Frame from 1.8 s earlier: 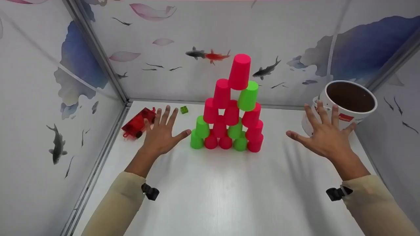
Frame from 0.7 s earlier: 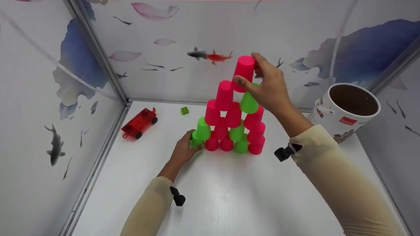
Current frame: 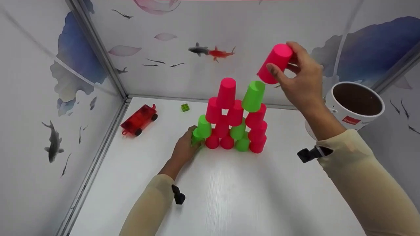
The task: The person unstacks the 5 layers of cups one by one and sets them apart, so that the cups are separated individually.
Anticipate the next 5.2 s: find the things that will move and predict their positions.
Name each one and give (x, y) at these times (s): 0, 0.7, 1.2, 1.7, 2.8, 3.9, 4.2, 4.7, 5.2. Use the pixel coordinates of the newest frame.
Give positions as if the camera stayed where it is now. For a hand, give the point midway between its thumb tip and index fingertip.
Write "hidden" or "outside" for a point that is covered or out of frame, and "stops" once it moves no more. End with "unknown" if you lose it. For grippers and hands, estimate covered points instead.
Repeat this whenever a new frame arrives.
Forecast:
pink plastic cup: (275, 63) (300, 131) (288, 143) stops
green plastic cup: (253, 96) (253, 96) (253, 96) (253, 96) (255, 95) (301, 96) (311, 112) (314, 136) (307, 144)
right hand: (278, 58) (303, 126) (291, 141) (291, 140) (257, 93) (299, 94) (310, 110) (314, 134) (307, 144)

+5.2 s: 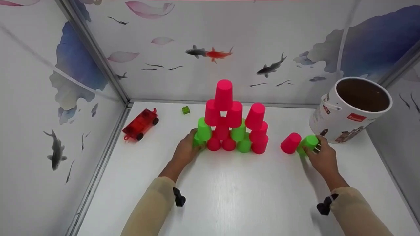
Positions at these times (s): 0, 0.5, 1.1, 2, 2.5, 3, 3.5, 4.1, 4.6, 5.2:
pink plastic cup: (224, 95) (224, 95) (224, 95) (225, 94) (229, 92) (265, 87) (310, 101) (330, 132) (323, 146) (323, 145)
right hand: (311, 143) (309, 142) (301, 114) (227, 91) (229, 89) (268, 82) (313, 97) (333, 127) (325, 143) (325, 142)

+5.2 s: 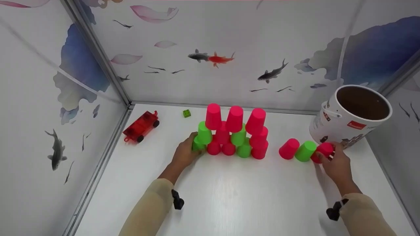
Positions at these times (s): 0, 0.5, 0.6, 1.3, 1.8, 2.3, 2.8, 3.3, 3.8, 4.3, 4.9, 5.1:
pink plastic cup: (255, 121) (255, 121) (255, 121) (255, 121) (255, 120) (272, 116) (300, 134) (296, 153) (290, 163) (290, 164) (286, 165) (286, 165)
right hand: (325, 149) (326, 147) (326, 143) (269, 115) (258, 117) (277, 114) (302, 131) (298, 149) (293, 160) (293, 161) (293, 146) (284, 134)

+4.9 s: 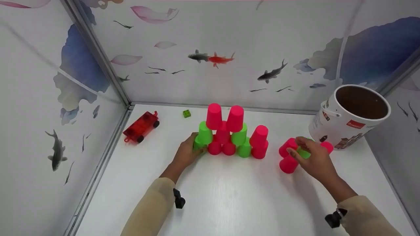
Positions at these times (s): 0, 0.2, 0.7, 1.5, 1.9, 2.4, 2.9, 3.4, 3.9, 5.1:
pink plastic cup: (235, 119) (235, 119) (235, 119) (236, 118) (251, 112) (275, 117) (299, 129) (314, 149) (315, 153) (306, 163)
right hand: (293, 146) (284, 133) (250, 120) (238, 116) (254, 110) (280, 116) (303, 128) (317, 146) (318, 151) (311, 158)

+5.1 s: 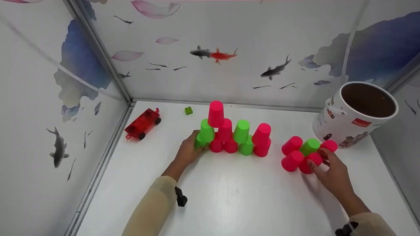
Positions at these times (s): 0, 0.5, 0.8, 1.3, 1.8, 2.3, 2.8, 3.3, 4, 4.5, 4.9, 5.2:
pink plastic cup: (216, 114) (216, 114) (216, 114) (216, 114) (216, 113) (222, 109) (245, 109) (282, 117) (326, 141) (336, 157) (329, 166) (329, 166)
right hand: (314, 157) (295, 130) (268, 120) (232, 113) (219, 111) (223, 108) (245, 107) (286, 114) (328, 138) (336, 152) (331, 163) (331, 163)

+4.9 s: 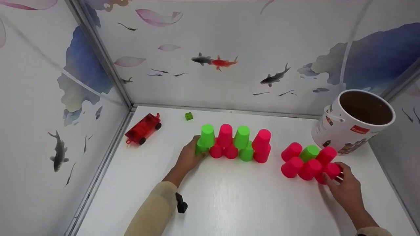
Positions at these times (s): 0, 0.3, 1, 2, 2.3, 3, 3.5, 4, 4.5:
pink plastic cup: (261, 140) (261, 140) (261, 140) (261, 139) (261, 140) (281, 156) (297, 178) (296, 184) (295, 185)
right hand: (330, 170) (330, 170) (329, 157) (266, 136) (264, 137) (284, 152) (297, 174) (296, 183) (296, 182)

